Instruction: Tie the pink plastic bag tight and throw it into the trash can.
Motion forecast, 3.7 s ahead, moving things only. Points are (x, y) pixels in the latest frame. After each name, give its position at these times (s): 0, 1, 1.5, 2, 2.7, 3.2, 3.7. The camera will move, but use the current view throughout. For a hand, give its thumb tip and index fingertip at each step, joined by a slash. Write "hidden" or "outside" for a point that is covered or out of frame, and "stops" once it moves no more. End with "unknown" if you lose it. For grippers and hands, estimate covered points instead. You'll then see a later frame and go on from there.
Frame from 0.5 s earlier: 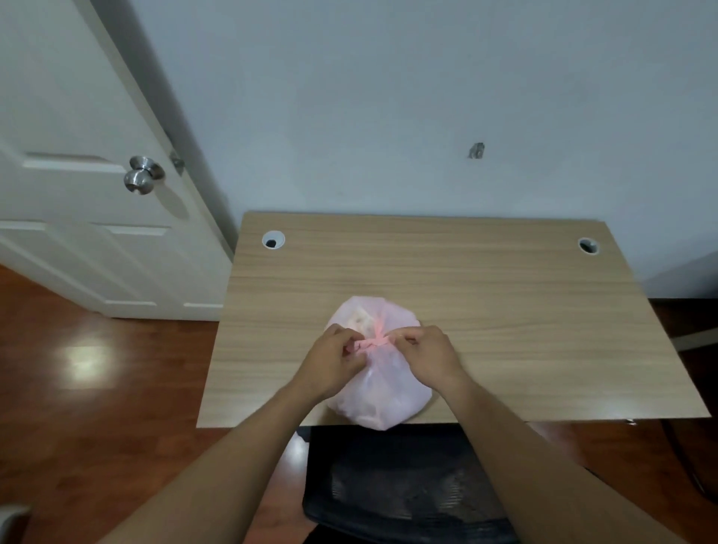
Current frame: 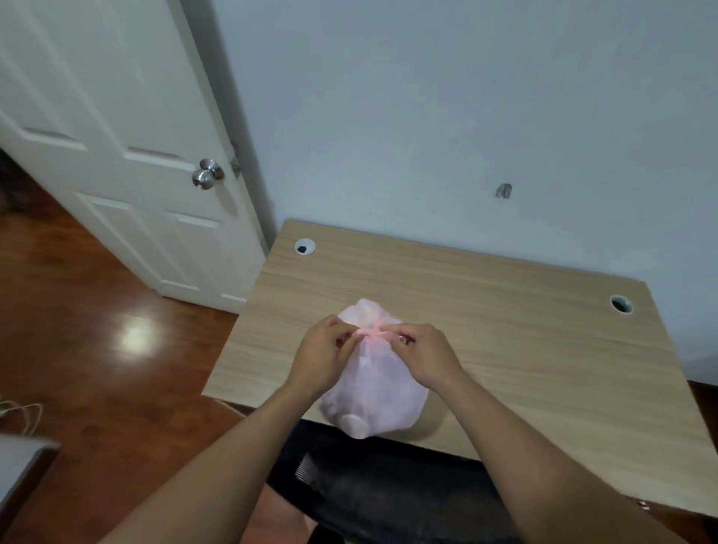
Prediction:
pink plastic bag: (375, 370) (18, 483) outside outside outside outside outside
left hand: (359, 335)/(362, 337) outside outside outside outside outside outside
right hand: (390, 338)/(377, 333) outside outside outside outside outside outside

